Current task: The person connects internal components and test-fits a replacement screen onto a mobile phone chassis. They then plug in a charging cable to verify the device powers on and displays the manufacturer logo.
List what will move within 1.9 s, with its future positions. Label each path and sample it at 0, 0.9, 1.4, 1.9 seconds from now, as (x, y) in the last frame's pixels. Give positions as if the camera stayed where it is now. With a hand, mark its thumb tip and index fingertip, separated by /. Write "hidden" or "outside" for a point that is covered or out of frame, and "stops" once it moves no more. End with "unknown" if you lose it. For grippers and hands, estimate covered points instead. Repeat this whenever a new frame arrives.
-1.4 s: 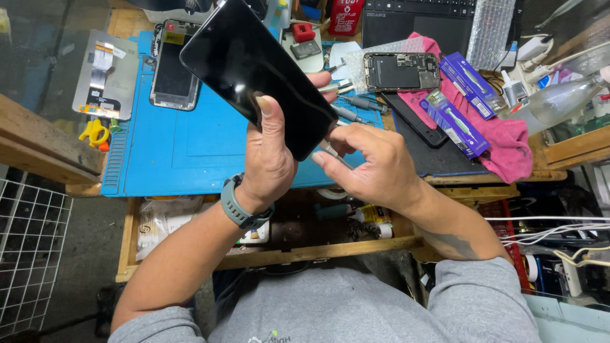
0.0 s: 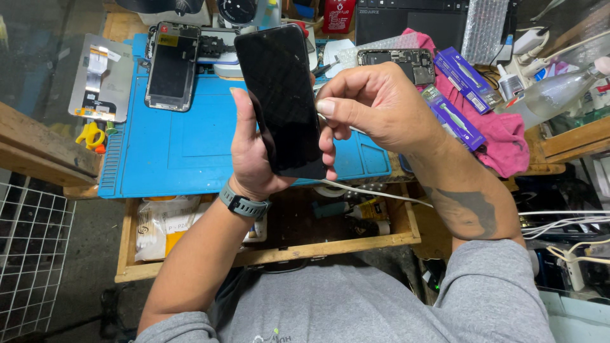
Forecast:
black smartphone: (281, 101) (256, 82) (257, 86) (250, 85)
white charging cable: (353, 189) (338, 176) (335, 178) (324, 169)
left hand: (227, 92)/(320, 84) (207, 98)/(304, 90) (209, 104)/(306, 99) (203, 105)/(298, 87)
right hand: (325, 106)/(318, 110) (378, 69)/(339, 85) (343, 108)/(340, 88) (322, 184)/(328, 177)

